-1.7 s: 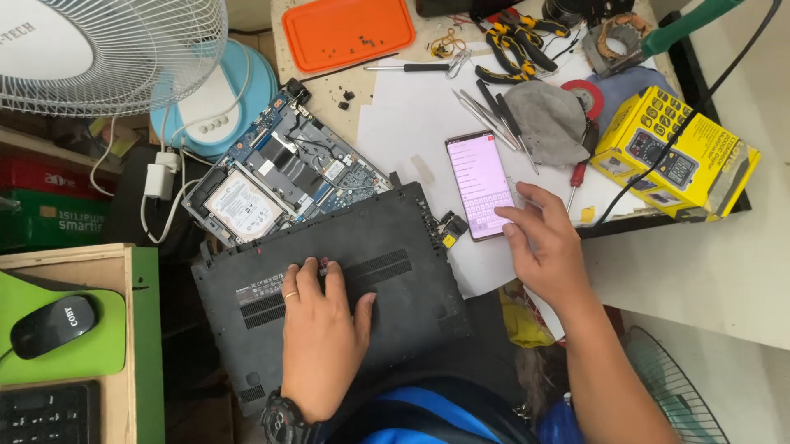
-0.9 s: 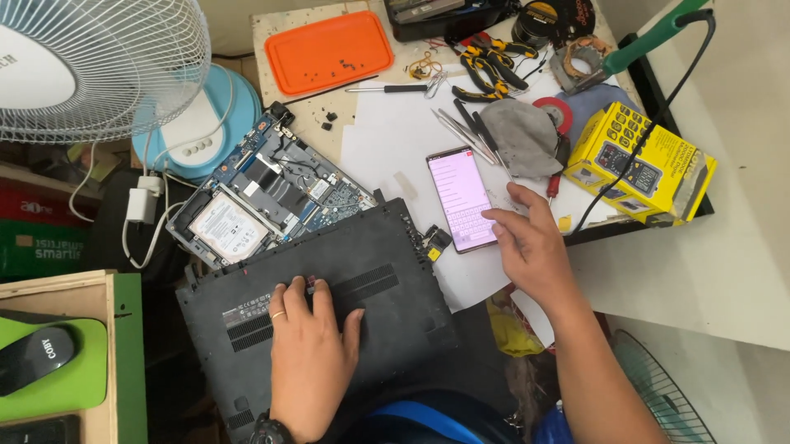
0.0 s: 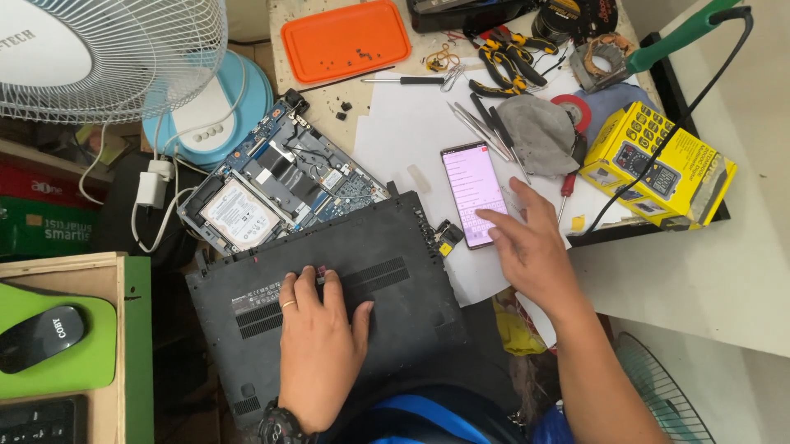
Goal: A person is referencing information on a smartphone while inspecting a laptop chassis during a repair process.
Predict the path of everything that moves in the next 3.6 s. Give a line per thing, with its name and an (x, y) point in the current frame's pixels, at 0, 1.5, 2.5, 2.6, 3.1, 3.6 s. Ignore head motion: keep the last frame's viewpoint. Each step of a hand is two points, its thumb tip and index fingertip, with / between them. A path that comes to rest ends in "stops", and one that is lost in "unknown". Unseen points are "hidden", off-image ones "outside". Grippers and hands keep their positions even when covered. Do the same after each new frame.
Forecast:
right hand: (496, 232)/(478, 216) (493, 237)/(476, 224) (501, 238)/(486, 230) (501, 240)/(487, 233) (504, 238)/(490, 228) (510, 216)/(497, 207)

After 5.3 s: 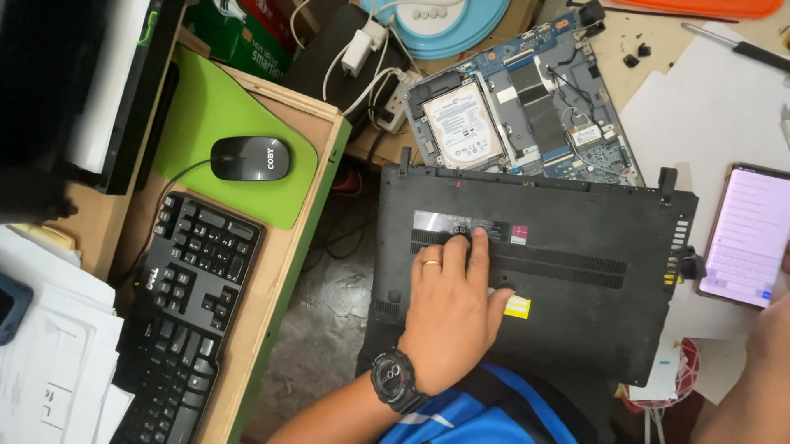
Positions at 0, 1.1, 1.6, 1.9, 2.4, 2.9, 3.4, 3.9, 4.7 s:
left hand: (510, 291)/(480, 230) (509, 287)/(480, 229) (510, 286)/(480, 229) (510, 286)/(480, 229) (510, 287)/(480, 230) (510, 286)/(473, 219) (515, 283)/(461, 223) (515, 284)/(463, 228) (514, 285)/(482, 235)

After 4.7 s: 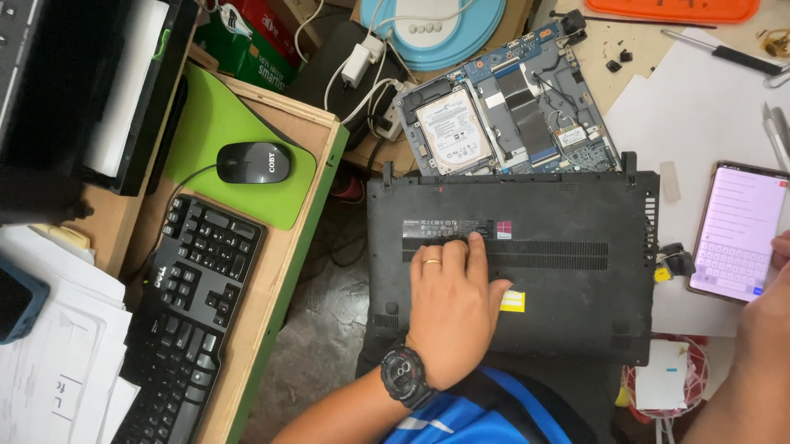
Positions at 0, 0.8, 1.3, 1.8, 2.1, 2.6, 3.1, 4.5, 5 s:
black laptop bottom cover: (509, 266) (504, 266) (493, 263) (486, 259) (487, 259) (484, 258) (483, 256) (496, 264) (501, 262)
left hand: (507, 283)/(475, 234) (512, 284)/(481, 235) (520, 279)/(490, 235) (524, 275)/(483, 237) (526, 277)/(484, 235) (528, 279)/(495, 230) (528, 278)/(495, 230) (550, 290)/(523, 241) unknown
right hand: outside/(775, 244) outside/(774, 247) outside/(789, 244) outside/(786, 244) outside/(786, 244) outside/(785, 244) outside/(784, 244) outside outside

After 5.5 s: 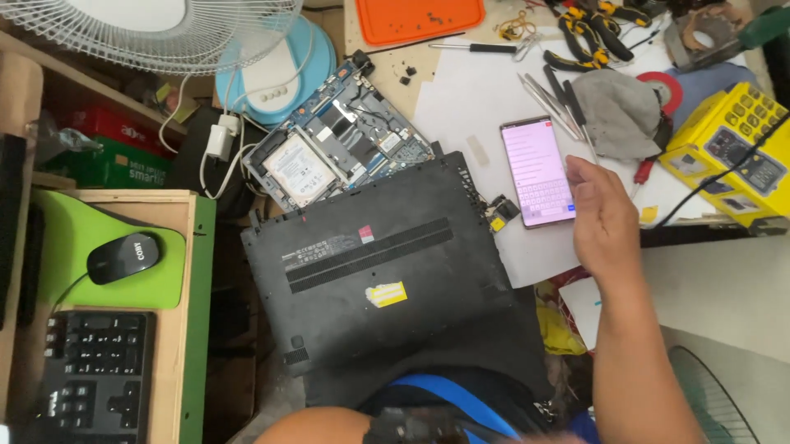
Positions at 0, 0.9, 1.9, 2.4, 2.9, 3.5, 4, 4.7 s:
right hand: (587, 183)/(571, 161) (576, 205)/(563, 195) (574, 204)/(559, 192) (567, 208)/(554, 195) (552, 212)/(533, 202) (562, 218)/(546, 212) (562, 219)/(548, 212) (562, 212)/(549, 203)

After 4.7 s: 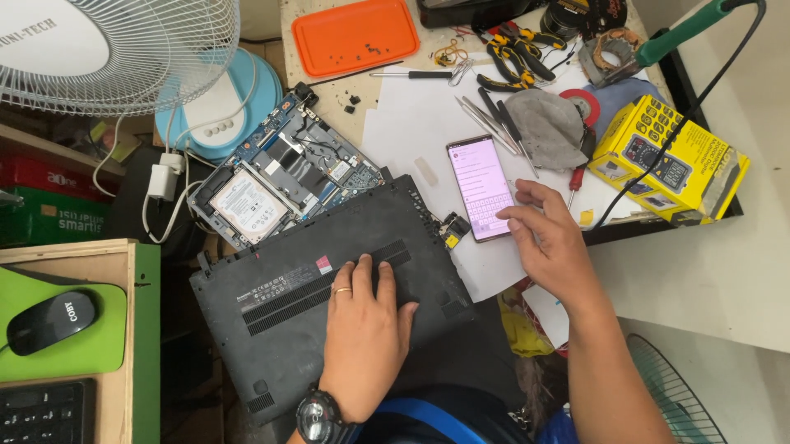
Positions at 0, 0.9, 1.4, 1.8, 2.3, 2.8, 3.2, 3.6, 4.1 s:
right hand: (512, 224)/(499, 216) (504, 216)/(490, 209) (500, 209)/(486, 202) (498, 211)/(482, 202) (499, 211)/(482, 200) (502, 208)/(486, 197) (504, 206)/(490, 194) (501, 209)/(485, 197) (489, 218)/(473, 208)

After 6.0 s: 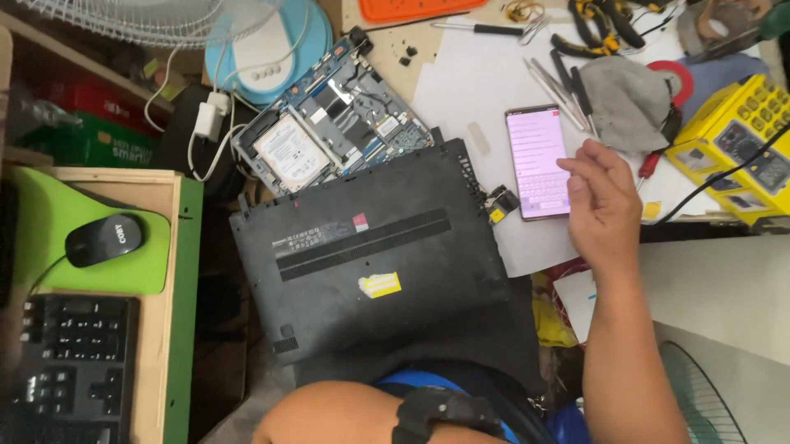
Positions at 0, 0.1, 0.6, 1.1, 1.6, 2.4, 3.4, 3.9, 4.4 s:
right hand: (580, 175)/(562, 162) (578, 175)/(561, 163) (580, 173)/(562, 161) (578, 180)/(565, 164) (570, 155)/(548, 124) (583, 169)/(540, 113) (572, 144)/(550, 116) (535, 154)/(532, 113) (576, 163)/(541, 120)

